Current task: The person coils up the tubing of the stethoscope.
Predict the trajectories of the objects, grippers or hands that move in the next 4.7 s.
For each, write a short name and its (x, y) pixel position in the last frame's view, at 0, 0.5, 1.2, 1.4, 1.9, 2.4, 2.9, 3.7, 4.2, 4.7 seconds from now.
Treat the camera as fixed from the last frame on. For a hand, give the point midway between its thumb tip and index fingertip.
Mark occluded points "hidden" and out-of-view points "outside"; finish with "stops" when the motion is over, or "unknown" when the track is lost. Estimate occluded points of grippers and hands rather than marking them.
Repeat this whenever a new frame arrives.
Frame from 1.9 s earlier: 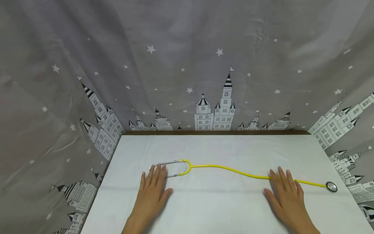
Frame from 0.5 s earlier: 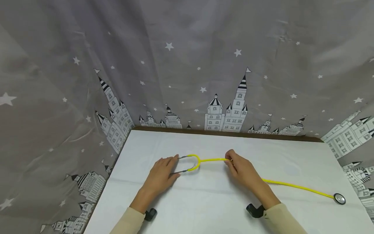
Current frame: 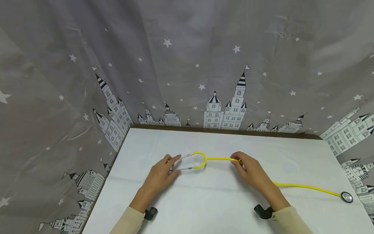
yellow stethoscope: (214, 159) (217, 159) (219, 164) (220, 164) (221, 174) (225, 186) (228, 187) (224, 190) (227, 193) (228, 198)
left hand: (174, 164) (178, 166) (182, 170) (184, 171) (193, 177) (203, 184) (207, 188) (206, 187) (208, 194) (209, 199)
right hand: (224, 160) (234, 158) (226, 155) (222, 156) (211, 162) (207, 171) (210, 171) (206, 177) (210, 178) (223, 170)

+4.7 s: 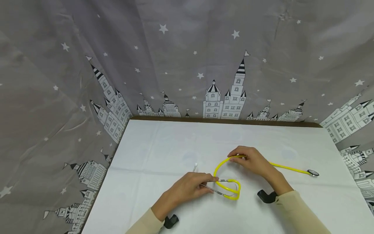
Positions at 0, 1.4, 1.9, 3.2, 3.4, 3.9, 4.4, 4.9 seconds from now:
yellow stethoscope: (227, 187) (210, 151) (203, 146) (231, 184) (232, 187) (232, 182) (238, 184) (237, 184)
left hand: (208, 187) (194, 156) (188, 152) (214, 185) (217, 188) (216, 184) (222, 185) (223, 185)
right hand: (222, 159) (229, 179) (227, 186) (226, 147) (226, 149) (227, 148) (230, 150) (228, 153)

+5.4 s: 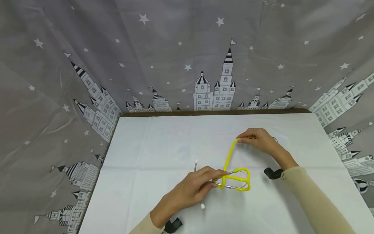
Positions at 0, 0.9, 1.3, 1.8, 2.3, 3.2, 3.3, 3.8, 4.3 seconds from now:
yellow stethoscope: (230, 178) (203, 146) (215, 162) (226, 180) (230, 182) (231, 190) (231, 190) (225, 178) (196, 148)
left hand: (215, 179) (192, 150) (201, 164) (213, 181) (218, 184) (221, 191) (221, 192) (214, 178) (187, 150)
right hand: (230, 140) (213, 191) (223, 167) (222, 152) (220, 151) (228, 150) (232, 146) (236, 155) (220, 187)

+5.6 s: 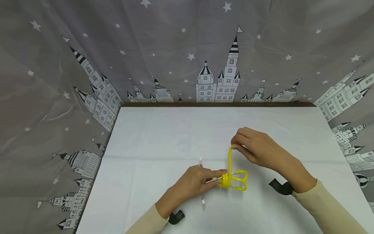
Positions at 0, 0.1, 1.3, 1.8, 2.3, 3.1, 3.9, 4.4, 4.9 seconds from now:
yellow stethoscope: (228, 179) (231, 183) (219, 162) (212, 155) (213, 155) (216, 159) (219, 161) (218, 162) (218, 168)
left hand: (216, 179) (218, 182) (208, 162) (201, 157) (202, 157) (206, 159) (208, 161) (208, 163) (207, 168)
right hand: (225, 148) (225, 149) (216, 172) (215, 174) (219, 173) (218, 173) (220, 167) (220, 167) (229, 162)

